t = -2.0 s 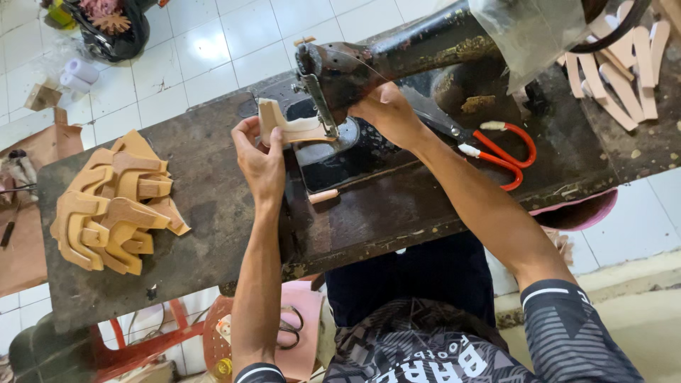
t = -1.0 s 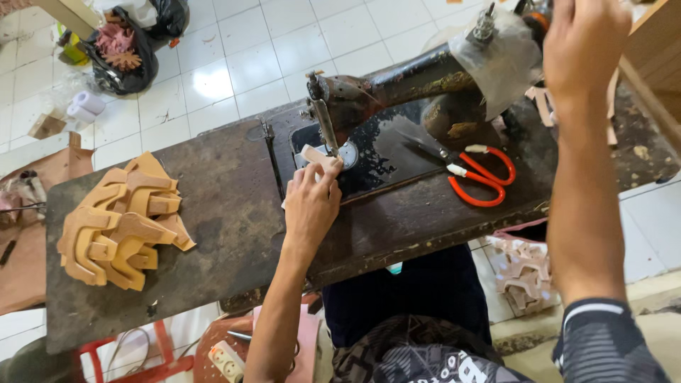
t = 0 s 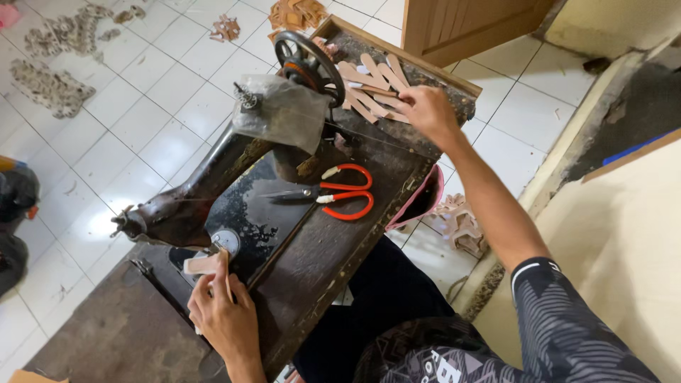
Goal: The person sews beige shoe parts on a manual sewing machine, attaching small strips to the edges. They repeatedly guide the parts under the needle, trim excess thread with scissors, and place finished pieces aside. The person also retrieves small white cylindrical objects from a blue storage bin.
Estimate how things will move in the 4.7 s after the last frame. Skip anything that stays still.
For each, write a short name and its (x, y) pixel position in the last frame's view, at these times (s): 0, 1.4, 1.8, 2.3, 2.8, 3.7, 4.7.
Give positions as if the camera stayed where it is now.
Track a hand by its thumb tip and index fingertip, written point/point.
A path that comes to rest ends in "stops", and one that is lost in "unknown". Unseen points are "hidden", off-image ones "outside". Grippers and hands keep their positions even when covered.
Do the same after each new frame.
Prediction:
tan strap with white tip: (383, 93) (271, 271) (282, 278) (284, 290) (286, 291) (286, 291) (314, 255)
small white velcro tab: hidden (255, 253) (263, 260) (267, 267) (270, 268) (271, 268) (283, 230)
left hand: (232, 278)/(219, 256) (258, 268)/(259, 259) (270, 268)/(269, 267) (272, 272)/(274, 269) (275, 272)/(276, 270) (276, 277)/(267, 260) (235, 262)/(226, 253)
right hand: (396, 105)/(398, 93) (267, 265)/(257, 252) (272, 277)/(274, 267) (275, 275)/(276, 263) (283, 282)/(283, 267) (282, 272)/(274, 266) (294, 229)/(291, 223)

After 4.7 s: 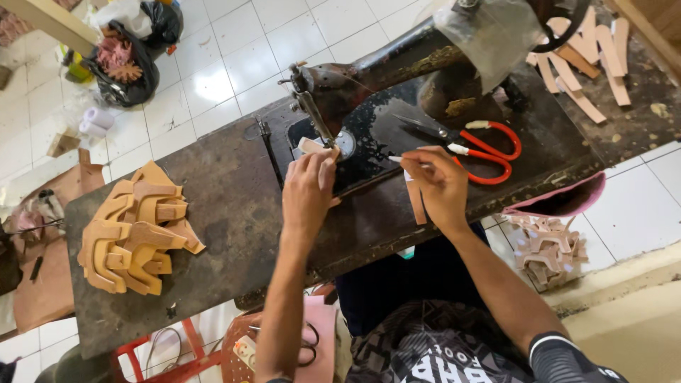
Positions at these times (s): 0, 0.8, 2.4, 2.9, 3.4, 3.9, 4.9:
beige U-shaped shoe part: (319, 155) (322, 160) (318, 156) (312, 149) (313, 150) (352, 190) (362, 160)
small white velcro tab: (395, 159) (343, 158) (340, 152) (333, 155) (334, 156) (331, 161) (330, 161)
black sewing machine handwheel: (559, 13) (559, 13) hidden (533, 15) stops
left hand: (336, 165)/(332, 154) (340, 182)/(338, 169) (337, 180)/(338, 153) (326, 172)/(330, 157) (325, 174)/(329, 160) (338, 178)/(331, 163) (330, 171)/(315, 155)
right hand: (405, 163)/(405, 156) (350, 151)/(358, 147) unknown

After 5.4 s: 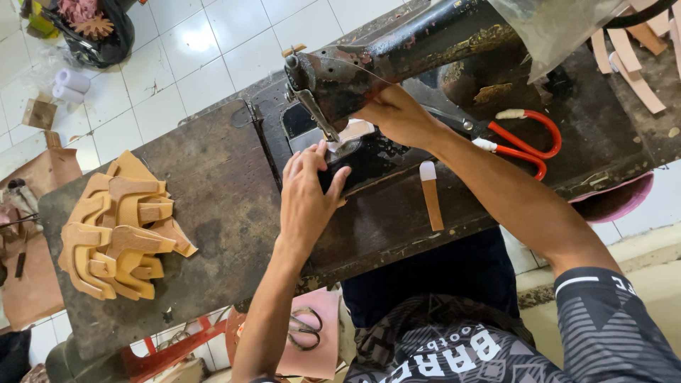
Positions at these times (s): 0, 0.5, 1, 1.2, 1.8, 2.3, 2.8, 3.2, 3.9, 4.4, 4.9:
beige U-shaped shoe part: (356, 129) (304, 112) (304, 146) (316, 146) (351, 162) (369, 154) (371, 150) (369, 151) (330, 204) (317, 182) (309, 168)
tan strap with white tip: (431, 196) (431, 196) (431, 196) (431, 196) (431, 196) (431, 196) (431, 196) (431, 196) (431, 196) (434, 186) (382, 166)
small white velcro tab: (333, 146) (332, 145) (330, 145) (329, 147) (331, 148) (331, 148) (332, 147) (333, 146) (294, 193) (283, 173) (277, 162)
black sewing machine handwheel: (638, 5) (638, 5) (638, 5) (638, 5) (638, 5) (638, 5) (638, 5) (638, 5) outside outside outside
left hand: (345, 171)/(322, 148) (320, 146)/(323, 129) (328, 169)/(321, 146) (341, 175)/(327, 150) (378, 174)/(351, 154) (330, 153)/(314, 156) (331, 154)/(318, 165) (332, 156)/(319, 168) (289, 208)/(288, 220) (348, 161)/(334, 150) (387, 175)/(388, 155)
right hand: (347, 106)/(340, 114) (346, 106)/(334, 102) (346, 106)/(334, 105) (344, 109)/(333, 106) (343, 109)/(336, 109) (343, 108)/(333, 107) (346, 87)/(341, 74) (431, 107)/(423, 95) outside (426, 228)/(429, 197) (396, 192)/(397, 172)

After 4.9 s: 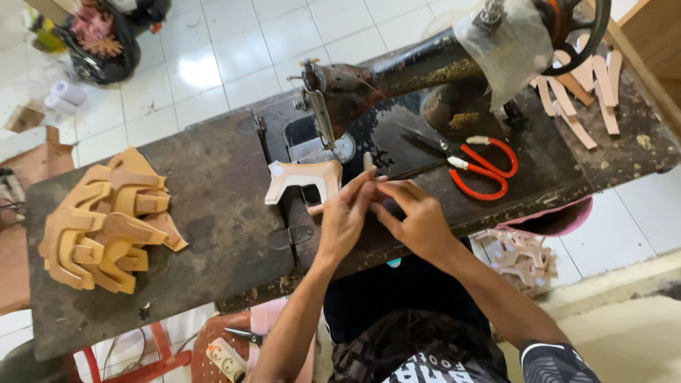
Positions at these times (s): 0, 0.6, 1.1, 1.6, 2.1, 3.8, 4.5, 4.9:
tan strap with white tip: (370, 179) (364, 198) (359, 195) (365, 200) (401, 218) hidden hidden hidden
left hand: (374, 189)/(375, 173) (358, 202)/(361, 195) (350, 195)/(356, 189) (364, 198)/(366, 192) (403, 216)/(399, 213) unknown
right hand: (381, 204)/(383, 185) (369, 199)/(373, 190) (373, 194)/(371, 170) (379, 196)/(376, 178) (412, 220)/(413, 204) (496, 218)/(500, 216) (510, 216)/(518, 204) (487, 244)/(497, 251)

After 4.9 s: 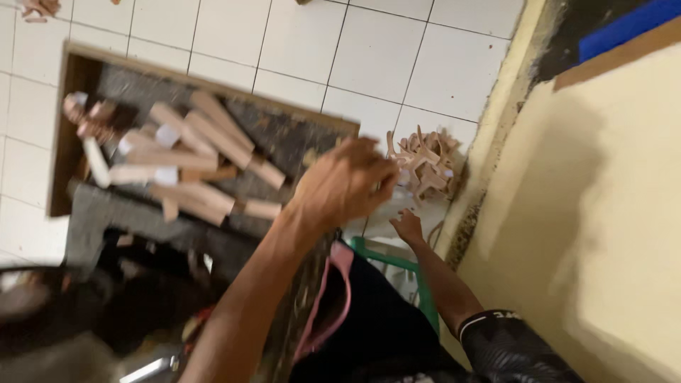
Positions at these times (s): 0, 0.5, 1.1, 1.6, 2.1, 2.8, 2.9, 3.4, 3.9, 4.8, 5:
tan strap with white tip: hidden (287, 354) (290, 294) (308, 288) (326, 293) (328, 290) (329, 289) (315, 287) (315, 281) stops
left hand: (398, 176)/(396, 172) (296, 338)/(289, 335) (297, 287)/(289, 282) (317, 284)/(308, 279) (334, 288)/(326, 287) (336, 285)/(326, 284) (335, 284)/(326, 284) (321, 283)/(313, 279) (321, 278)/(312, 273) stops
right hand: (377, 211)/(392, 200) (386, 267)/(396, 257) (337, 250)/(331, 223) (328, 236)/(305, 209) (335, 240)/(312, 210) (332, 240)/(310, 212) (334, 240)/(314, 210) (330, 237)/(309, 208) stops

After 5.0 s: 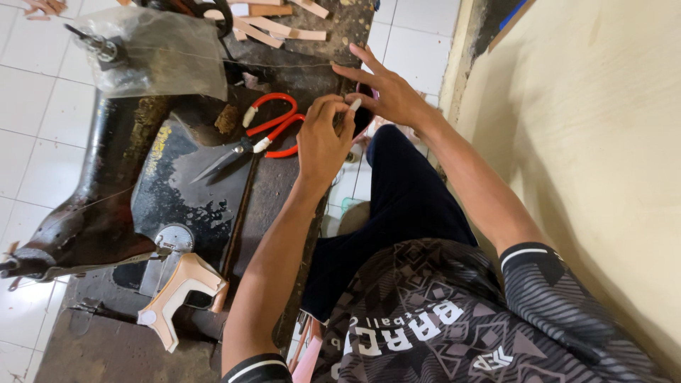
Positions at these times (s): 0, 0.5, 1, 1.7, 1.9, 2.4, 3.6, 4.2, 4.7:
beige U-shaped shoe part: (177, 288) (177, 288) (177, 288) (177, 288) (164, 290) (160, 288) (168, 282) (154, 284) (153, 279)
tan strap with white tip: (345, 118) (359, 104) (315, 166) (259, 224) (255, 225) (209, 203) (204, 217) (195, 219) (192, 217)
small white velcro tab: (148, 317) (148, 317) (148, 317) (148, 317) (139, 311) (130, 308) (134, 307) (125, 303) (122, 301)
black sewing machine handwheel: (186, 9) (186, 9) (186, 9) (186, 9) (186, 9) (186, 9) (186, 9) outside outside
left hand: (351, 113)/(344, 111) (360, 98)/(356, 96) (318, 166)/(315, 163) (233, 251)/(212, 250) (212, 250)/(189, 251) (218, 257)/(195, 256) (227, 256)/(213, 260) (215, 263)/(189, 246) (224, 265)/(187, 246)
right hand: (346, 102)/(332, 69) (361, 98)/(337, 60) (356, 86)/(347, 58) (251, 209)/(249, 209) (257, 223)/(251, 214) (202, 206)/(204, 200) (204, 225)/(212, 218) outside outside

